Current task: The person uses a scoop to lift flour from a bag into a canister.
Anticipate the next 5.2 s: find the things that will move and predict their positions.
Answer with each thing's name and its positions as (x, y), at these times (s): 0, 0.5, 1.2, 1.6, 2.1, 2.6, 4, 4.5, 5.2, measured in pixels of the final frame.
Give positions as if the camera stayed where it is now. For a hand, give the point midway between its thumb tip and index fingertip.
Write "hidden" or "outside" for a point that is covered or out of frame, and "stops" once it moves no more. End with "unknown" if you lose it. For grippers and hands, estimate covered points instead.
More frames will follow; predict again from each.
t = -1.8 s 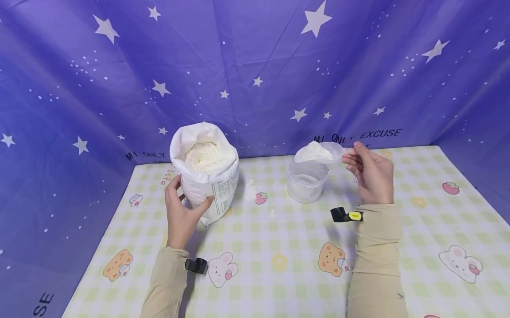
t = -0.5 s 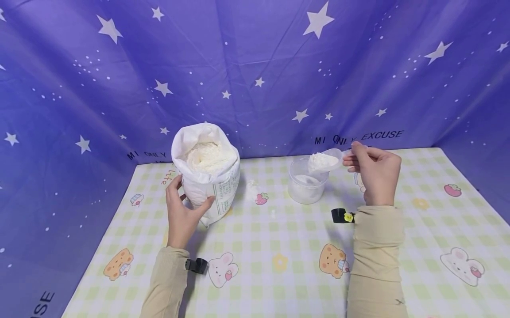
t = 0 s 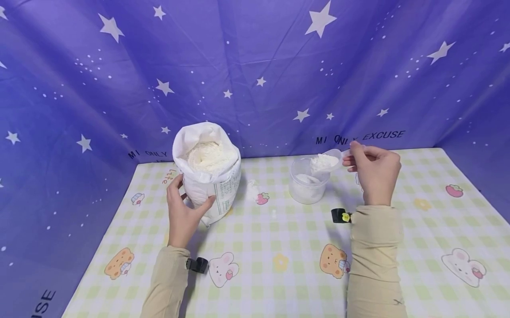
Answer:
translucent plastic scoop: (330, 161) (330, 161) (330, 158) (333, 157) (318, 150) (298, 142) (239, 142) (224, 145) (209, 145)
right hand: (357, 145) (357, 143) (358, 143) (359, 142) (349, 137) (327, 129) (260, 128) (243, 131) (222, 136)

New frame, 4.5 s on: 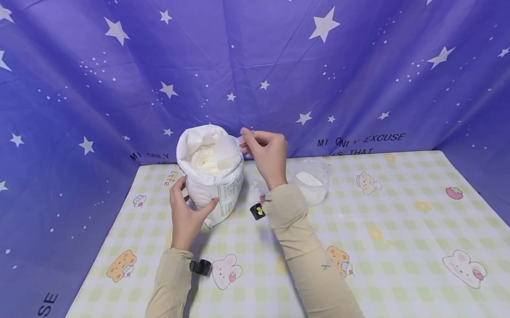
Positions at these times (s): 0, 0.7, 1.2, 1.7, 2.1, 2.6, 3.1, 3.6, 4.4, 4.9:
translucent plastic scoop: (228, 148) (213, 147) (202, 153) (206, 154) (203, 156) (208, 157) (205, 158) (212, 158) (223, 156) (234, 154)
right hand: (247, 134) (226, 138) (213, 148) (217, 153) (212, 156) (219, 150) (216, 151) (233, 144) (252, 143) (264, 142)

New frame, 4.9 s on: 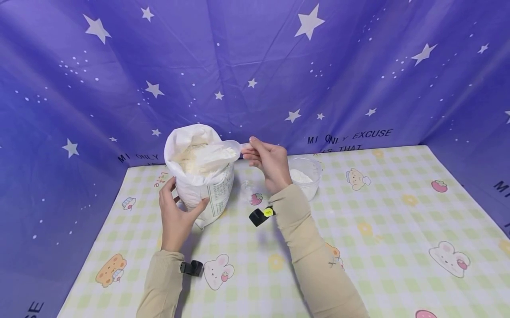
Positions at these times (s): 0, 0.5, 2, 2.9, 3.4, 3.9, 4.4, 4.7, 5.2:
translucent plastic scoop: (223, 153) (238, 153) (273, 150) (289, 149) (299, 150) (307, 152) (313, 154) (316, 155) (320, 158)
right hand: (253, 141) (269, 142) (306, 143) (322, 141) (331, 142) (340, 143) (345, 143) (348, 143) (351, 143)

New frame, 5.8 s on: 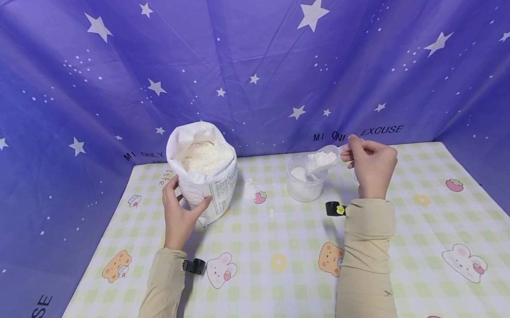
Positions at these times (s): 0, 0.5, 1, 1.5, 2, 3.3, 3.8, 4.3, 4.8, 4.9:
translucent plastic scoop: (327, 158) (327, 158) (326, 158) (326, 155) (323, 149) (279, 147) (256, 140) (242, 138) (232, 142) (229, 144)
right hand: (355, 139) (354, 136) (349, 136) (349, 135) (349, 132) (309, 132) (283, 122) (263, 119) (247, 126) (244, 129)

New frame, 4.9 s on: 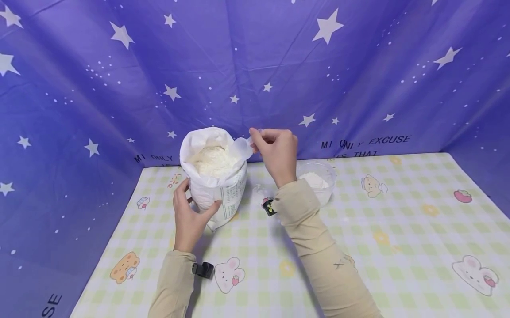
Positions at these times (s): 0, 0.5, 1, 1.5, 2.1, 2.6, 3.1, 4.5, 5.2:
translucent plastic scoop: (241, 149) (231, 157) (223, 161) (224, 162) (223, 166) (225, 164) (227, 161) (262, 153) (287, 152)
right hand: (257, 135) (244, 145) (232, 152) (235, 153) (243, 150) (250, 149) (254, 148) (295, 144) (320, 145)

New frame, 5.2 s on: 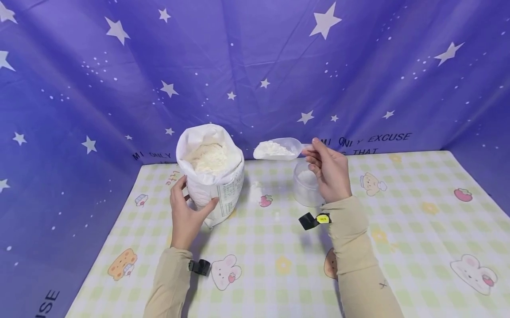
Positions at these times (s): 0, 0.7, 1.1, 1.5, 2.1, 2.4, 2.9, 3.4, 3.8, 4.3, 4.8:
translucent plastic scoop: (284, 149) (304, 148) (315, 150) (326, 151) (339, 155) (339, 156) (339, 158) (336, 159) (337, 157) (338, 153) (309, 142)
right hand: (318, 142) (339, 141) (350, 142) (362, 141) (374, 141) (373, 142) (371, 140) (363, 138) (363, 137) (365, 136) (339, 125)

